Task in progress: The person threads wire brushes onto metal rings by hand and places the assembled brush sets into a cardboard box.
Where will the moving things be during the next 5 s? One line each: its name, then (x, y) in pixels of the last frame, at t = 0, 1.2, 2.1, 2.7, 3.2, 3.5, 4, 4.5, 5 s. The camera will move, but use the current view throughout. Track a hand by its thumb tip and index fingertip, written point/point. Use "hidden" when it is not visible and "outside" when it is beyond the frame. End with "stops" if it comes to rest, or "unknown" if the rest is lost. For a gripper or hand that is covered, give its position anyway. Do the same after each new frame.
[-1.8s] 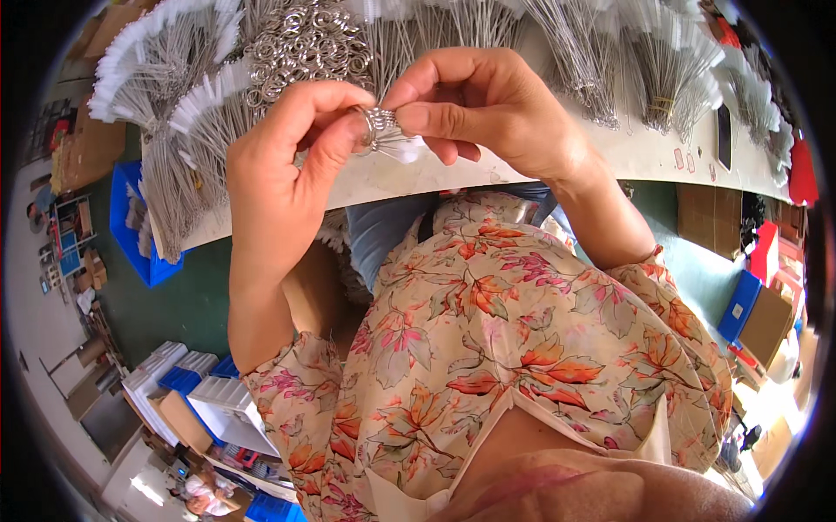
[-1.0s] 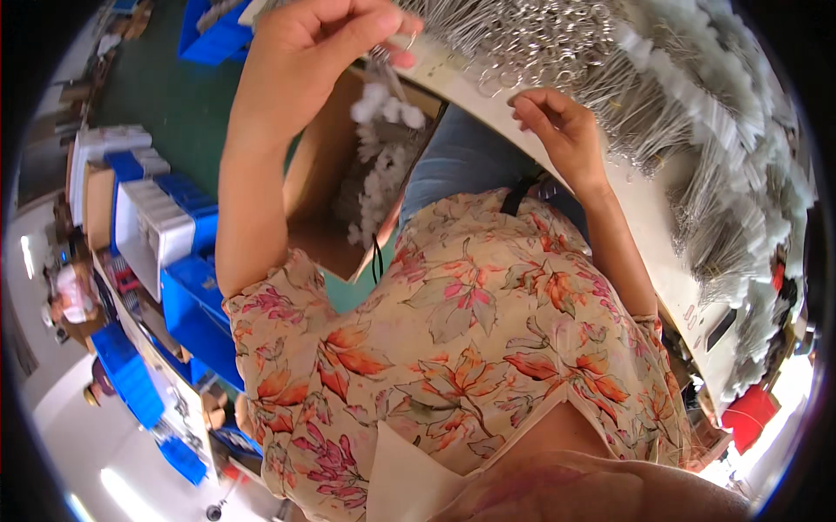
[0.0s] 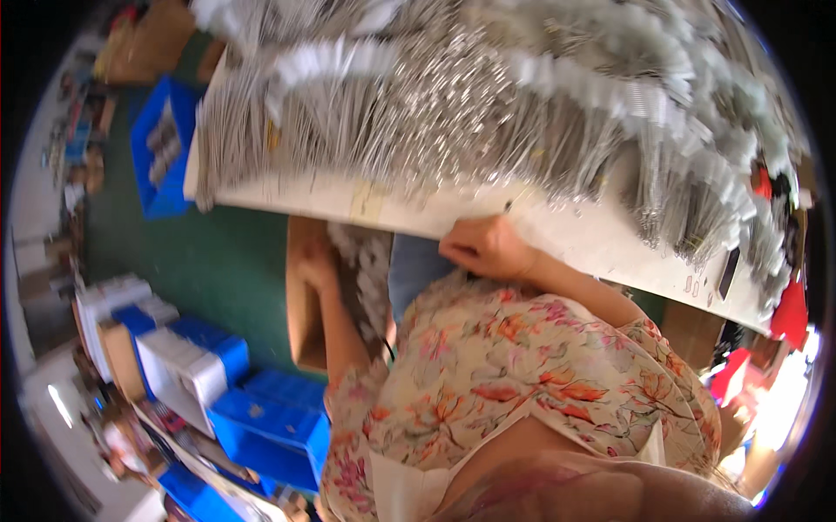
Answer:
bunch of wire brushes: hidden hidden hidden hidden hidden (603, 79) (627, 245) (558, 275) (628, 251)
left hand: (322, 232)/(325, 229) outside outside (346, 73)/(360, 78) (429, 108)/(440, 106) (584, 117)/(587, 101) (571, 244)/(585, 231) (544, 264)/(549, 239) (471, 193)/(463, 185)
right hand: (458, 244)/(459, 240) (579, 9)/(579, 9) (723, 131)/(721, 136) (692, 71)/(696, 73) unknown

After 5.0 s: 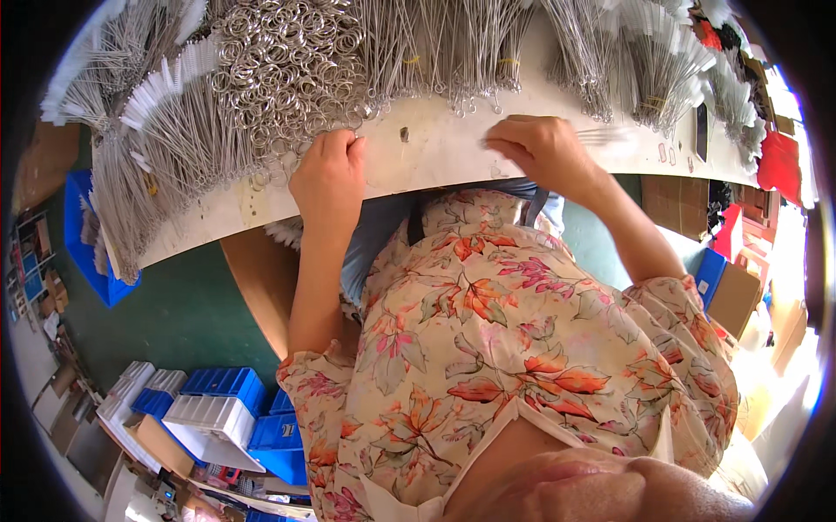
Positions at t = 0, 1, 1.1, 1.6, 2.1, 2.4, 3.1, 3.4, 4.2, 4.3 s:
bunch of wire brushes: (581, 136) (525, 146) (536, 142) (421, 149) (417, 165) (424, 167) (415, 178) (418, 173) (416, 177) (534, 141)
metal ring: (350, 134) (413, 164) (412, 173) (409, 160) (411, 162) (409, 159) (407, 169) (405, 163) (403, 162) (423, 147)
left hand: (363, 142)/(350, 137) (400, 163)/(407, 140) (402, 172)/(408, 144) (399, 170)/(386, 125) (397, 171)/(395, 126) (400, 173)/(398, 124) (395, 179)/(397, 138) (396, 179)/(389, 132) (392, 172)/(389, 131) (406, 169)/(400, 140)
right hand: (502, 141)/(497, 137) (440, 204)/(434, 189) (450, 207)/(437, 195) (434, 151)/(410, 150) (432, 168)/(425, 164) (437, 168)/(429, 173) (432, 176)/(425, 175) (432, 173)/(421, 175) (430, 182)/(418, 176) (449, 161)/(441, 146)

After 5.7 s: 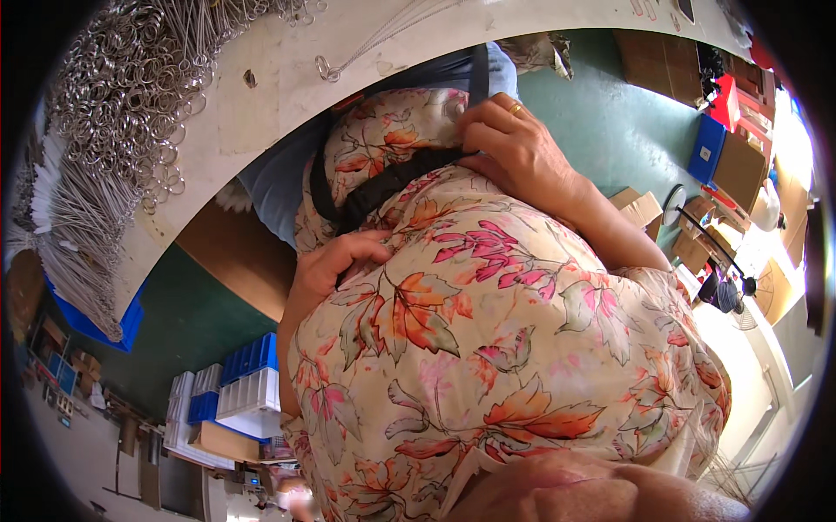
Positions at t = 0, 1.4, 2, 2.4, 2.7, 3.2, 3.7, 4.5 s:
left hand: (388, 284)/(381, 251) (386, 265)/(381, 241) (284, 282)/(280, 271) (276, 296)/(271, 287) (267, 308)/(261, 300) (245, 310)/(239, 302) (327, 230)/(318, 197) (271, 294)/(251, 250)
right hand: (471, 161)/(468, 142) (471, 137)/(480, 128) (546, 174)/(531, 159) (545, 207)/(540, 195) (559, 228)/(543, 212) (582, 162)/(554, 169) (408, 84)/(430, 114) (349, 147)/(344, 164)

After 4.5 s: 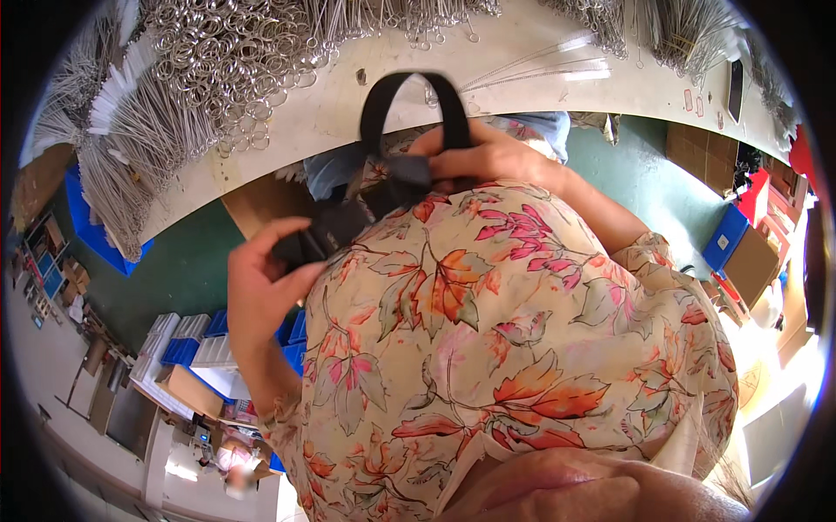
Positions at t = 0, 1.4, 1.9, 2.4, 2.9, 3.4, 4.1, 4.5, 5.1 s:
left hand: (322, 264)/(313, 223) (474, 167)/(458, 132) (444, 166)/(426, 143) (468, 165)/(445, 153) (410, 211)/(412, 139) (367, 201)/(363, 146) (393, 201)/(382, 144) (294, 175)/(300, 149) (230, 207)/(225, 170)
right hand: (428, 168)/(417, 178) (581, 72)/(519, 72) (588, 66)/(549, 78) (599, 70)/(562, 82) (586, 62)/(550, 73) (653, 102)/(627, 102) (410, 207)/(396, 168) (384, 198)/(375, 163) (359, 221)/(346, 189)

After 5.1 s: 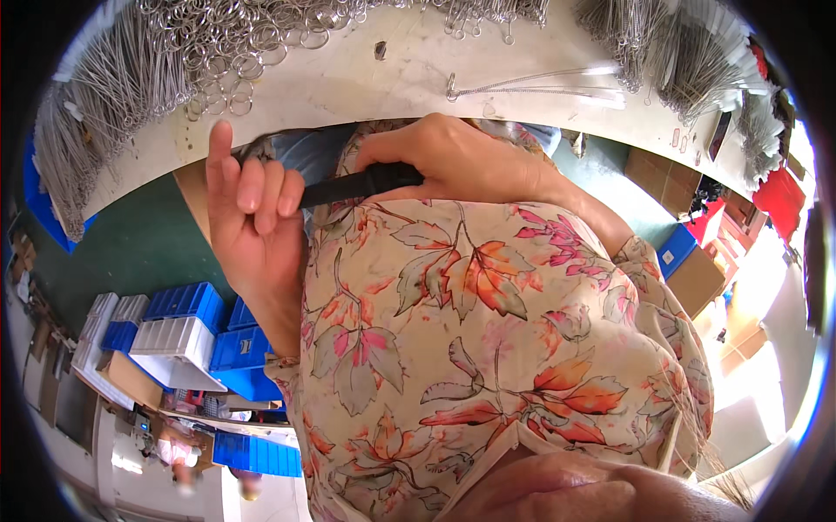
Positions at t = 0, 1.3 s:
left hand: (221, 169)/(224, 119) (240, 194)/(240, 164)

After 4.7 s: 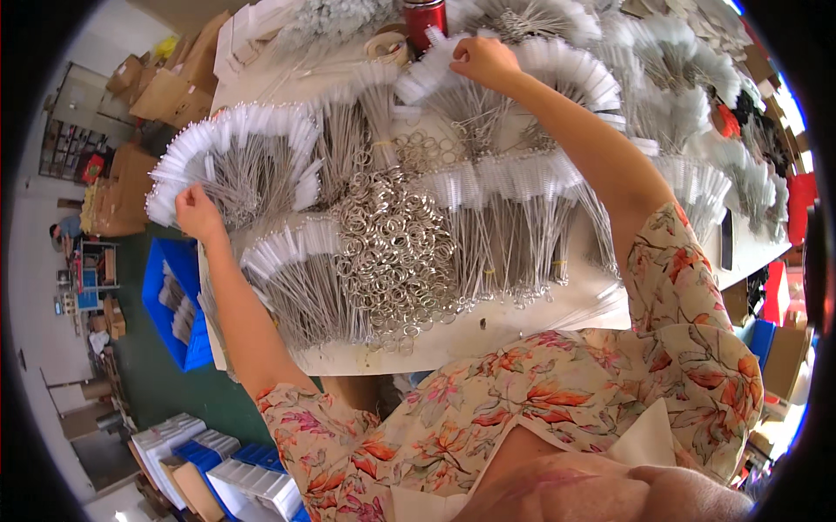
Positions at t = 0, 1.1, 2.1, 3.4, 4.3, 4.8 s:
bunch of wire brushes: hidden (449, 24) (486, 59) (653, 92) (558, 246) (664, 311)
left hand: (193, 183)/(193, 190) (300, 114)/(300, 118) (383, 327)/(399, 315) (425, 283)/(442, 284) (556, 253)/(557, 237) (566, 326)/(574, 313)
right hand: (455, 65)/(458, 58) (455, 45)/(453, 44) (496, 65)/(494, 78) (649, 101)/(652, 98) (600, 259)/(580, 233) (662, 281)/(654, 280)

